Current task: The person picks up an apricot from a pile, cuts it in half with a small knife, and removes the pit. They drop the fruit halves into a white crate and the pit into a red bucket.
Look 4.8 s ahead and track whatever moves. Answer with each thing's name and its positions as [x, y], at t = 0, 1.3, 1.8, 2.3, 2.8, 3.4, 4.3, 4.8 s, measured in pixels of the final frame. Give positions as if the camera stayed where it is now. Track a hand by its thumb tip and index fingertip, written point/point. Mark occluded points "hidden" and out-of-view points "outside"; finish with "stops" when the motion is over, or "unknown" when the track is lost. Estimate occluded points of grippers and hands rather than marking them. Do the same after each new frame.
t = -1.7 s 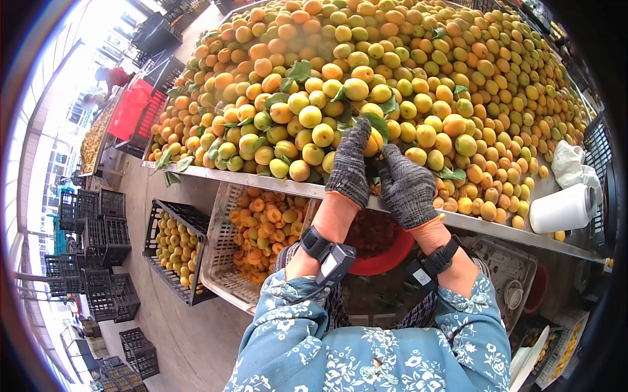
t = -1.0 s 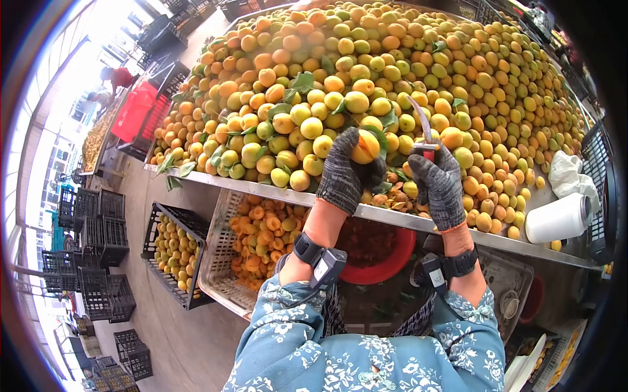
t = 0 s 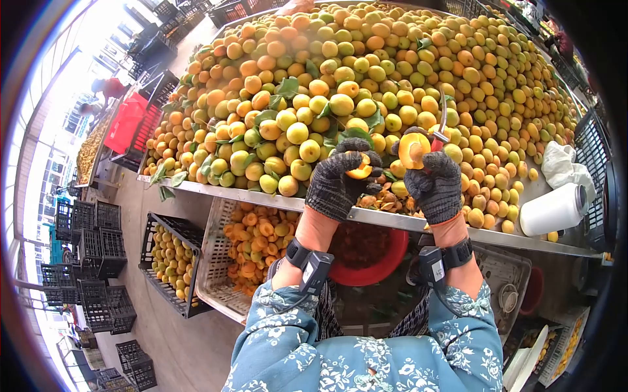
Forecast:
small curved knife with red handle: [441, 133] [427, 140] [484, 126] [445, 129] [450, 119] [389, 140] [374, 164] [367, 170]
orange apricot: [391, 157] [377, 173] [301, 185] hidden hidden hidden hidden hidden
large yellow-orange apricot: [439, 133] [439, 133] [439, 133] [434, 135] [431, 126] [332, 138] [323, 137] [326, 140]
left hand: [352, 149]/[366, 148] [370, 183]/[380, 180] [302, 180]/[311, 162] [260, 176]/[257, 163] [378, 169]/[369, 139] [328, 148]/[337, 125] [310, 142]/[320, 123] [322, 150]/[327, 118]
right hand: [433, 157]/[416, 142] [410, 170]/[401, 153] [458, 133]/[460, 128] [435, 140]/[447, 126] [427, 130]/[438, 117] [387, 157]/[385, 151] [376, 173]/[368, 179] [368, 178]/[361, 183]

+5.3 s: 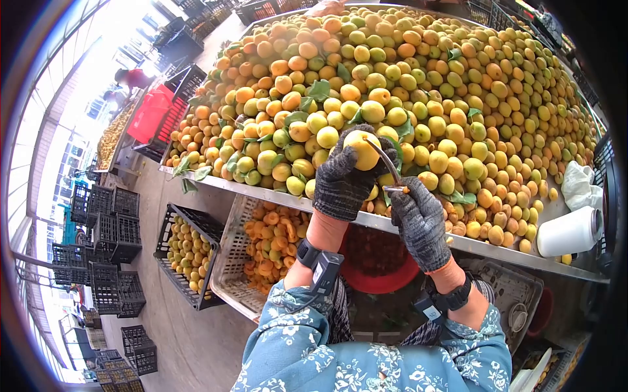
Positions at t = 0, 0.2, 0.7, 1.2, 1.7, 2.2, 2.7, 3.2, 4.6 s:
large yellow-orange apricot: [362, 150] [371, 155] [375, 152] [389, 159] [395, 158] [391, 156] [384, 155] [392, 160] [381, 163]
left hand: [358, 153]/[368, 131] [363, 153]/[378, 136] [367, 145]/[390, 143] [381, 150]/[389, 139] [384, 150]/[398, 146] [381, 148]/[397, 150] [367, 141]/[391, 145] [379, 147]/[389, 144] [371, 148]/[382, 148]
right hand: [396, 192]/[390, 192] [396, 189]/[390, 188] [390, 192]/[388, 186] [397, 187]/[400, 177] [402, 185]/[402, 172] [402, 187]/[404, 171] [396, 187]/[396, 178] [402, 189]/[402, 177] [388, 197]/[384, 187]

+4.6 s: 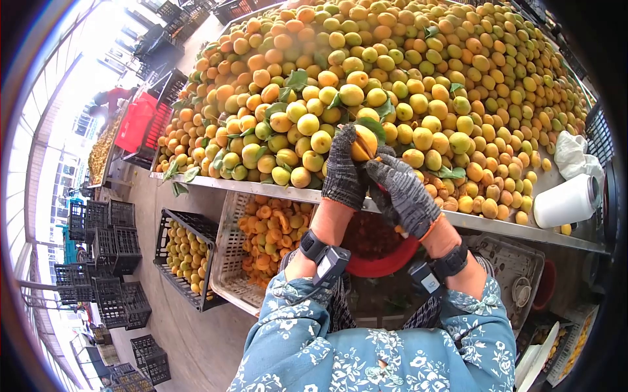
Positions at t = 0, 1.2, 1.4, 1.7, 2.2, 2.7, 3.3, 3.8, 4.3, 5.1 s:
small curved knife with red handle: [371, 157] [429, 129] [446, 124] [471, 117] [499, 115] [503, 125] [480, 120] [508, 117] [401, 145] [397, 156]
large yellow-orange apricot: [362, 143] [393, 157] [396, 151] [397, 142] [396, 179] [418, 196] [411, 201] [408, 186] [385, 180] [367, 173]
left hand: [350, 130]/[362, 129] [380, 140]/[397, 150] [364, 133]/[387, 143] [346, 128]/[379, 132] [385, 143]/[413, 157] [417, 163]/[434, 161] [413, 160]/[424, 163] [408, 154]/[420, 161] [373, 132]/[393, 139] [356, 132]/[379, 138]
right hand: [369, 175]/[365, 166] [401, 165]/[393, 138] [416, 159]/[411, 137] [427, 152]/[421, 129] [479, 115]/[465, 110] [472, 124]/[465, 119] [452, 122]/[448, 125] [482, 116]/[472, 115] [391, 162]/[393, 146] [384, 170]/[384, 156]

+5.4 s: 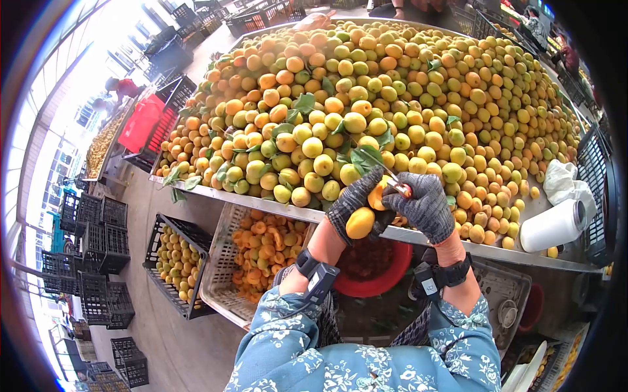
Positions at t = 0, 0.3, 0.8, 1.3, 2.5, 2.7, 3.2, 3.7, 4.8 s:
small curved knife with red handle: [398, 183] [419, 174] [457, 159] [443, 165] [435, 154] [422, 154] [381, 182] [400, 172] [430, 214]
large yellow-orange apricot: [369, 207] [358, 203] [238, 242] hidden hidden hidden hidden hidden hidden
small yellow-orange apricot: hidden hidden hidden hidden [399, 180] [389, 173] [359, 162] [383, 163] hidden
left hand: [372, 171]/[388, 179] [357, 169]/[370, 179] [236, 227]/[229, 216] [360, 164]/[365, 163] [392, 178]/[400, 170] [390, 180]/[387, 157] [358, 166]/[360, 150] [381, 177]/[373, 154] [373, 187]/[380, 178]
right hand: [387, 199]/[390, 191] [396, 202]/[394, 203] [439, 163]/[438, 164] [436, 172]/[444, 161] [413, 184]/[410, 158] [412, 169]/[410, 158] [382, 186]/[380, 189] [400, 174]/[395, 176] [424, 228]/[419, 234]

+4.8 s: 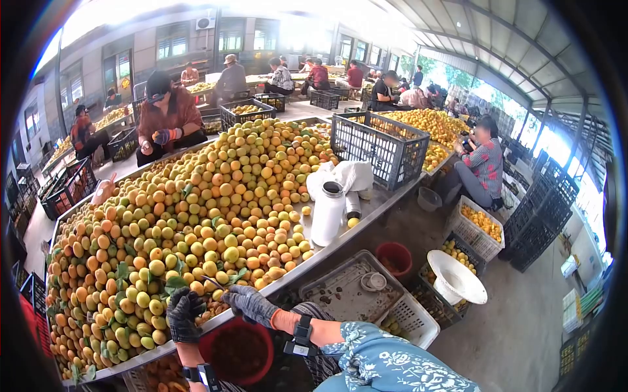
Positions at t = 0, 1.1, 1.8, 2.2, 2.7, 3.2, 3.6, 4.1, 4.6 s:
small curved knife with red handle: [220, 286] hidden [213, 221] [204, 218] [179, 261] [185, 285] [188, 285] [194, 289] [201, 291]
yellow apricot: hidden hidden hidden [202, 230] [175, 280] [168, 280] [166, 280] [170, 281] [188, 285]
left hand: [185, 297]/[186, 290] [185, 293]/[186, 289] [186, 288]/[190, 280] [184, 286]/[186, 278] [174, 283]/[173, 271] [177, 282]/[167, 272] [163, 284]/[165, 273] [165, 283]/[169, 274] [180, 285]/[188, 279]
right hand: [223, 295]/[225, 301] [240, 290]/[229, 286] [209, 230]/[216, 222] [201, 229]/[202, 223] [178, 282]/[174, 270] [186, 287]/[189, 290] [187, 289]/[190, 290] [194, 294]/[196, 296] [200, 295]/[197, 287]

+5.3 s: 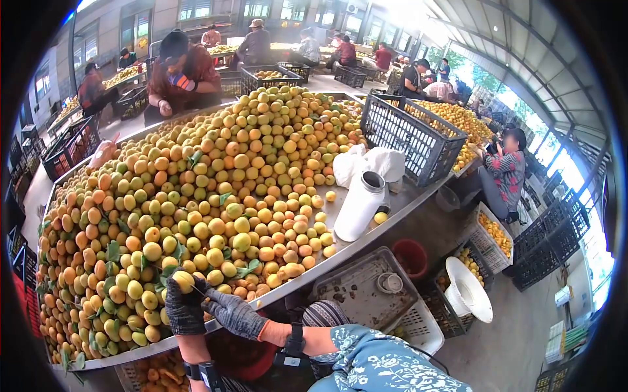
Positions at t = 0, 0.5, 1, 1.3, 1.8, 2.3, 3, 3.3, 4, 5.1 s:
yellow apricot: [182, 282] [193, 280] [198, 280] [194, 279] [197, 282] [195, 282] [197, 282] [198, 285] [199, 283] [182, 292]
left hand: [167, 281]/[179, 272] [187, 281]/[190, 265] [200, 283]/[196, 271] [188, 278]/[186, 266] [186, 278]/[191, 270] [186, 278]/[192, 273] [188, 279]/[195, 276] [184, 279]/[193, 271] [188, 281]/[196, 274] [187, 288]/[184, 277]
right hand: [206, 304]/[201, 290] [211, 305]/[204, 293] [213, 293]/[203, 293] [211, 303]/[203, 291] [209, 301]/[203, 285] [206, 302]/[198, 293] [207, 302]/[201, 291] [217, 306]/[208, 298] [209, 299]/[208, 288] [200, 305]/[197, 293]

